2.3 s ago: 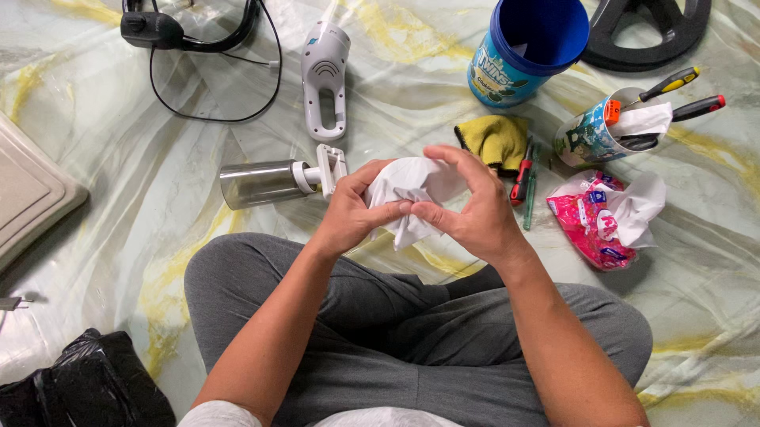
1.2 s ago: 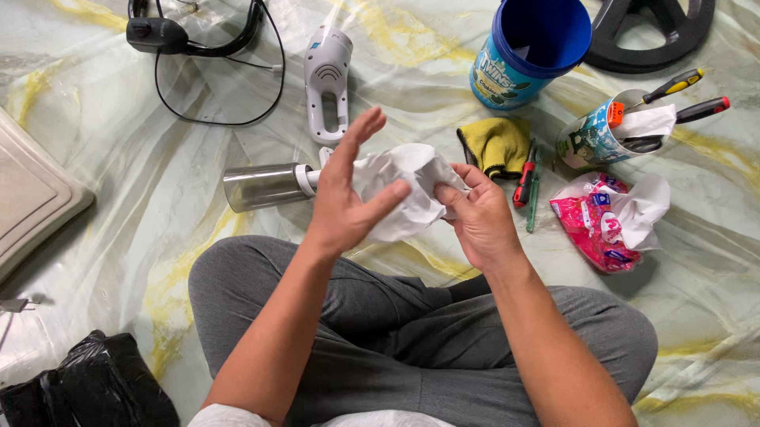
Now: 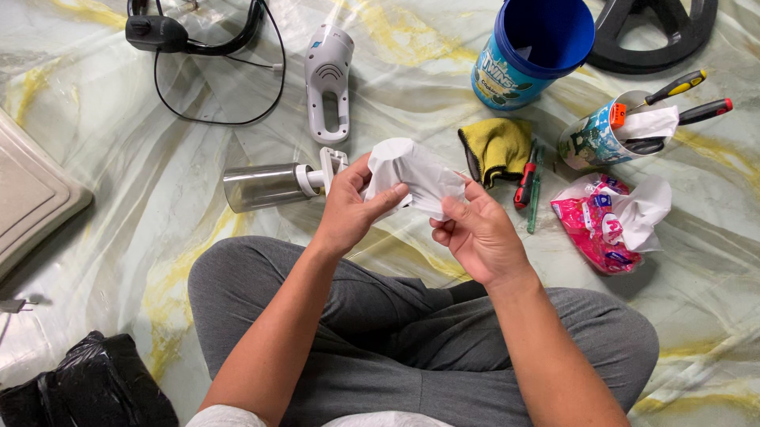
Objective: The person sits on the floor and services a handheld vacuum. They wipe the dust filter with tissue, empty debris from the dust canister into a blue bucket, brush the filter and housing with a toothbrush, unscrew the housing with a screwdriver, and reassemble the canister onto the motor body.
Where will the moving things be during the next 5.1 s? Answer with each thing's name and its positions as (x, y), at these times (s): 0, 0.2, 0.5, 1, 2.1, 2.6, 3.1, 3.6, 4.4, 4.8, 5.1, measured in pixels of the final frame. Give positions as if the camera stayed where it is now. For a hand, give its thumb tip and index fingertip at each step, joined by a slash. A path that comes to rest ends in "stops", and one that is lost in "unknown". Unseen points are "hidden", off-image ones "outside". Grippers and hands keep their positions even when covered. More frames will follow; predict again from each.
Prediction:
dust filter wrapped in white tissue: (410, 176) (411, 175) (417, 171) (413, 171) (418, 175) (421, 180) (405, 174) (412, 174) (405, 191) (408, 180) (413, 173)
left hand: (406, 191)/(404, 156) (408, 185)/(408, 160) (412, 187)/(404, 156) (408, 184)/(399, 158) (410, 182)/(395, 146) (416, 196)/(404, 151) (402, 181)/(394, 154) (403, 181)/(354, 121) (413, 178)/(399, 147) (417, 177)/(397, 133) (424, 197)/(384, 128)
right hand: (451, 201)/(444, 177) (455, 201)/(452, 191) (450, 199)/(444, 193) (434, 195)/(437, 178) (431, 204)/(433, 202) (422, 197)/(467, 139) (410, 202)/(426, 157) (398, 211)/(436, 155) (416, 202)/(421, 169) (408, 205)/(431, 168) (423, 194)/(441, 170)

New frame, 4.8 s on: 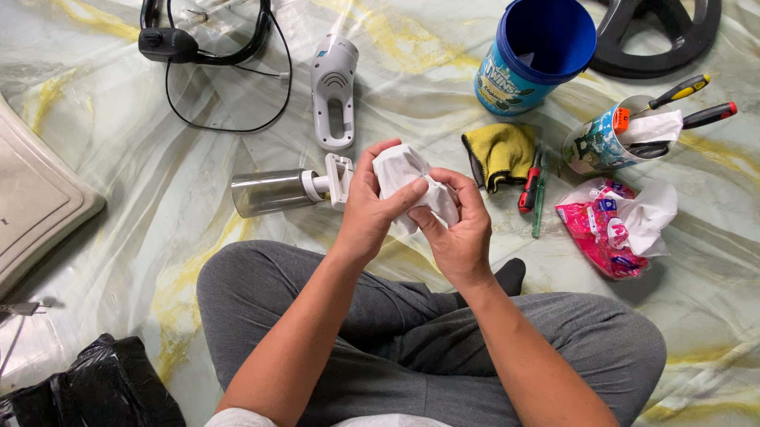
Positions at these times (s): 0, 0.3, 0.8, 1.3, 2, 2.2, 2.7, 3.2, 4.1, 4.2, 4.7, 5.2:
left hand: (420, 182)/(400, 140) (427, 202)/(387, 135) (422, 196)/(405, 144) (424, 204)/(408, 142) (415, 179)/(407, 151) (401, 177)/(401, 151) (391, 174)/(398, 150) (386, 177)/(401, 153) (397, 200)/(402, 151) (396, 200)/(403, 151) (431, 205)/(357, 130) (401, 187)/(375, 157)
right hand: (411, 210)/(433, 173) (426, 199)/(443, 175) (445, 223)/(458, 174) (440, 201)/(445, 187) (419, 205)/(414, 201) (417, 233)/(428, 202) (437, 203)/(447, 180) (429, 216)/(440, 205) (440, 171)/(427, 163) (445, 169)/(428, 165) (436, 169)/(441, 160) (442, 173)/(437, 174)

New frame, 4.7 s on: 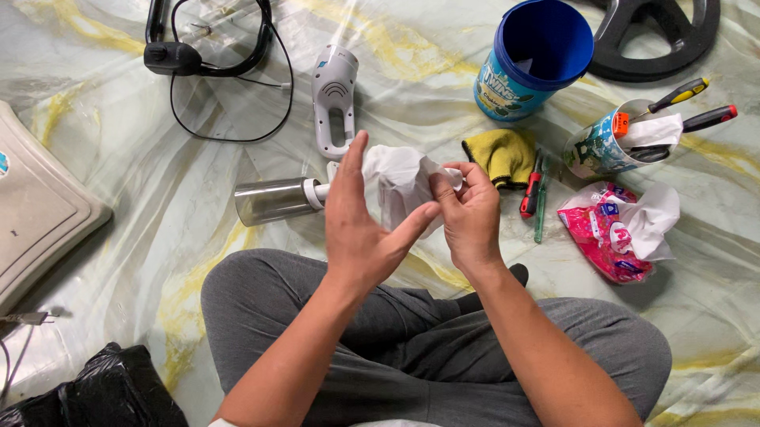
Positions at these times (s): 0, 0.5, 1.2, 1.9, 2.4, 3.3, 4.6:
dust filter wrapped in white tissue: (403, 185) (396, 194) (401, 194) (400, 199) (411, 216) (414, 200) (453, 172)
clear dust canister with white nozzle: (283, 198) (283, 198) (283, 198) (283, 198) (283, 198) (283, 198) (346, 159)
left hand: (429, 213)/(356, 140) (400, 195)/(374, 166) (404, 212)/(380, 168) (414, 223)/(394, 170) (408, 247)/(411, 191) (418, 247)/(388, 147) (331, 124)/(332, 128)
right hand: (434, 176)/(440, 168) (441, 180)/(436, 181) (428, 200)/(435, 161) (428, 202)/(413, 181) (429, 182)/(423, 188) (446, 197)/(430, 197) (491, 169)/(483, 167)

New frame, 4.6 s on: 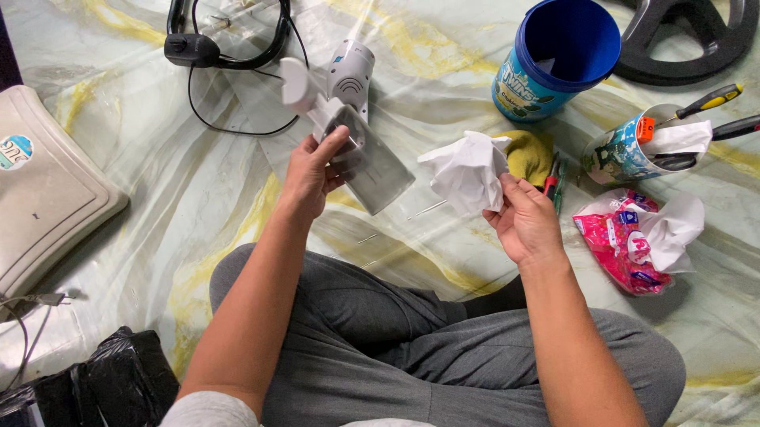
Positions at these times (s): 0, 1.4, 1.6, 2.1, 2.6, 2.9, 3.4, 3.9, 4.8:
dust filter wrapped in white tissue: (467, 173) (426, 158) (418, 161) (411, 165) (408, 169) (408, 172) (418, 170) (424, 190) (406, 189)
clear dust canister with white nozzle: (359, 157) (369, 156) (369, 156) (369, 159) (371, 162) (372, 163) (379, 163) (387, 182) (391, 183)
left hand: (346, 121)/(347, 124) (349, 144)/(362, 132) (348, 146)/(362, 133) (347, 146)/(368, 136) (350, 162)/(354, 129) (351, 164)/(369, 140) (355, 165)/(365, 140) (368, 186)/(374, 166) (343, 151)/(397, 167)
right hand: (507, 172)/(498, 169) (436, 169)/(443, 166) (432, 173)/(436, 171) (435, 179)/(429, 152) (423, 178)/(424, 149) (420, 184)/(421, 157) (420, 203)/(426, 185) (423, 219)/(430, 214) (444, 185)/(456, 151)

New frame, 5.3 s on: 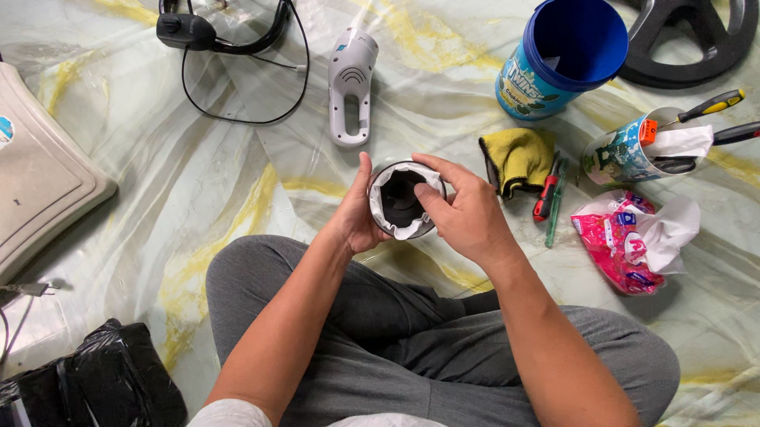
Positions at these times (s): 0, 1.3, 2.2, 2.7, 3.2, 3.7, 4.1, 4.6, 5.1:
dust filter wrapped in white tissue: (405, 199) (412, 200) (414, 195) (414, 199) (414, 198) (420, 196) (422, 197) (422, 198) (421, 188)
clear dust canister with white nozzle: (405, 198) (412, 200) (413, 194) (413, 195) (410, 186) (417, 161) (417, 161) (415, 165) (420, 187)
left hand: (361, 151)/(412, 172) (401, 195)/(402, 163) (399, 190)/(398, 157) (400, 190)/(398, 160) (400, 191)/(398, 151) (403, 183)/(387, 146) (410, 191)/(386, 145) (411, 192)/(385, 146) (414, 185)/(406, 144)
right hand: (420, 192)/(415, 161) (423, 180)/(431, 170) (423, 190)/(428, 165) (422, 180)/(433, 169) (424, 186)/(436, 164) (441, 203)/(446, 170) (435, 204)/(452, 169) (416, 216)/(448, 166) (442, 177)/(442, 152)

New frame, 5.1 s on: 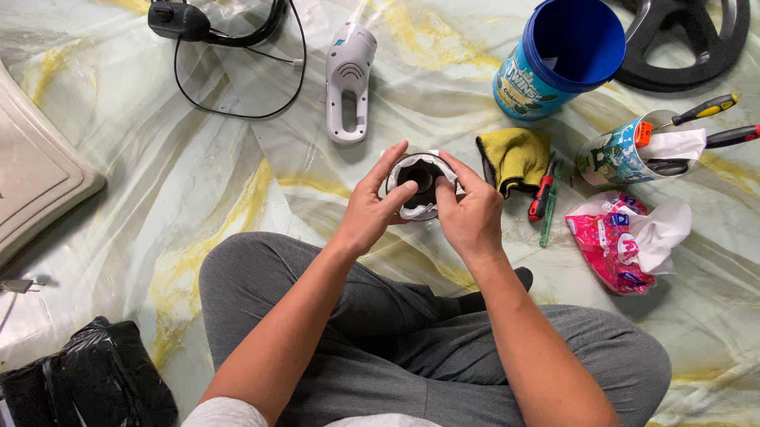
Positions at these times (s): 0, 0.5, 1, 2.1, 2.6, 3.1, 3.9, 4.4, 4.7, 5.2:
dust filter wrapped in white tissue: (420, 186) (415, 194) (417, 189) (425, 195) (410, 180) (419, 180) (426, 186) (428, 177) (427, 181) (437, 189)
clear dust canister with white nozzle: (419, 185) (415, 193) (416, 187) (417, 180) (386, 160) (390, 159) (392, 163) (392, 162) (394, 168) (404, 176)
left hand: (413, 184)/(406, 141) (402, 183)/(404, 160) (399, 190)/(401, 149) (385, 166)/(370, 144) (369, 158)/(382, 160) (389, 177)/(376, 147) (382, 183)/(384, 143) (388, 191)/(375, 139) (389, 188)/(385, 149) (396, 209)/(383, 138)
right hand: (441, 175)/(442, 150) (424, 178)/(435, 167) (424, 188)/(436, 155) (437, 176)/(442, 155) (439, 201)/(444, 190) (434, 219)/(427, 187) (447, 213)/(440, 187) (436, 205)/(438, 188) (426, 217)/(428, 201) (445, 206)/(433, 193)

